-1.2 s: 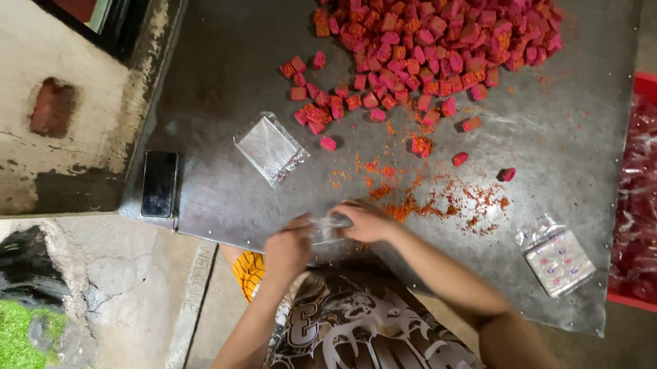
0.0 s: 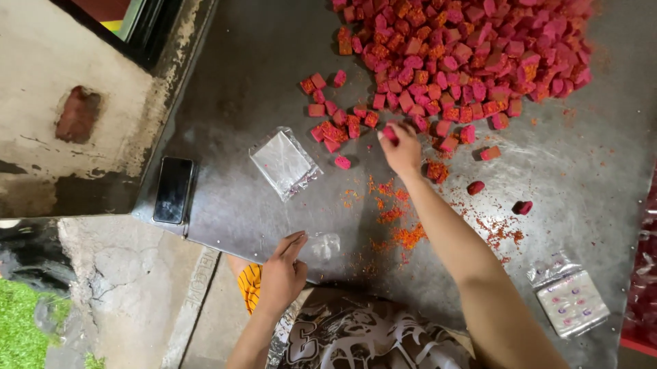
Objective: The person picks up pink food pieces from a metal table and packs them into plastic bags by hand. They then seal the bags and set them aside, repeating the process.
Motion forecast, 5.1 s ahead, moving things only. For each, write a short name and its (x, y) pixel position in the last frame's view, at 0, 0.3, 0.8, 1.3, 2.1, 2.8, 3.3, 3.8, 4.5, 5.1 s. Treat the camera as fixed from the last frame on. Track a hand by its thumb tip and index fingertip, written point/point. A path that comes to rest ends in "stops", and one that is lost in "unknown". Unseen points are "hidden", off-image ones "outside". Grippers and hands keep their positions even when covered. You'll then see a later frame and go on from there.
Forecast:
small clear plastic bag: (322, 247) (334, 230) (350, 249) (348, 252) (354, 273) (347, 244) (338, 278) (340, 269) (369, 290) (391, 298)
handful of pink food pieces: (390, 134) (393, 215) (360, 256) (350, 249) (358, 277) (346, 239) (339, 279) (351, 286) (368, 295) (391, 302)
left hand: (296, 263)/(305, 238) (315, 250)/(322, 218) (340, 268)/(357, 227) (331, 254)/(337, 226) (344, 277)/(338, 259) (338, 260)/(346, 256) (338, 259)/(337, 267) (337, 270)/(341, 260) (370, 281)/(369, 272) (364, 285)/(366, 253)
right hand: (383, 136)/(389, 127) (405, 200)/(383, 195) (384, 250)/(363, 245) (354, 257)/(358, 254) (365, 268)/(385, 269) (375, 267)/(365, 263) (370, 269)/(365, 269) (345, 252)/(343, 251) (371, 268)/(370, 275) (401, 275)/(379, 283)

